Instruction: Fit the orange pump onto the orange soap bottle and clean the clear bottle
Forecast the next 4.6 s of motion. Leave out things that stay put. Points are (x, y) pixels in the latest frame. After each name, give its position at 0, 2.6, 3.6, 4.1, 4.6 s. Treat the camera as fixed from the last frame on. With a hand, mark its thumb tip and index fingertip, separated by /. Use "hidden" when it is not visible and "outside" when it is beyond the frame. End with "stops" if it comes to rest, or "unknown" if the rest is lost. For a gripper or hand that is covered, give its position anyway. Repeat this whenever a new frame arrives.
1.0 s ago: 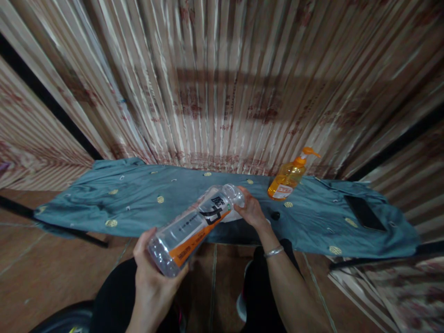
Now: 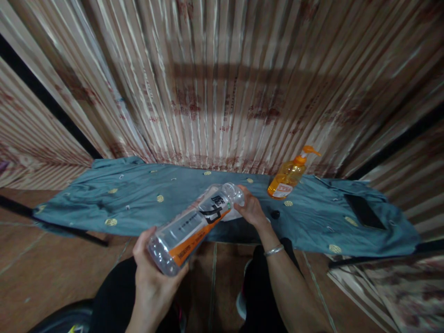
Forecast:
clear plastic bottle with orange and white label: (194, 228) (186, 224) stops
left hand: (190, 251)/(151, 227) (178, 246)/(145, 222) (174, 248)/(141, 225) (171, 246)/(138, 223) unknown
right hand: (236, 204)/(234, 187) (231, 203)/(234, 187) (227, 203)/(228, 187) stops

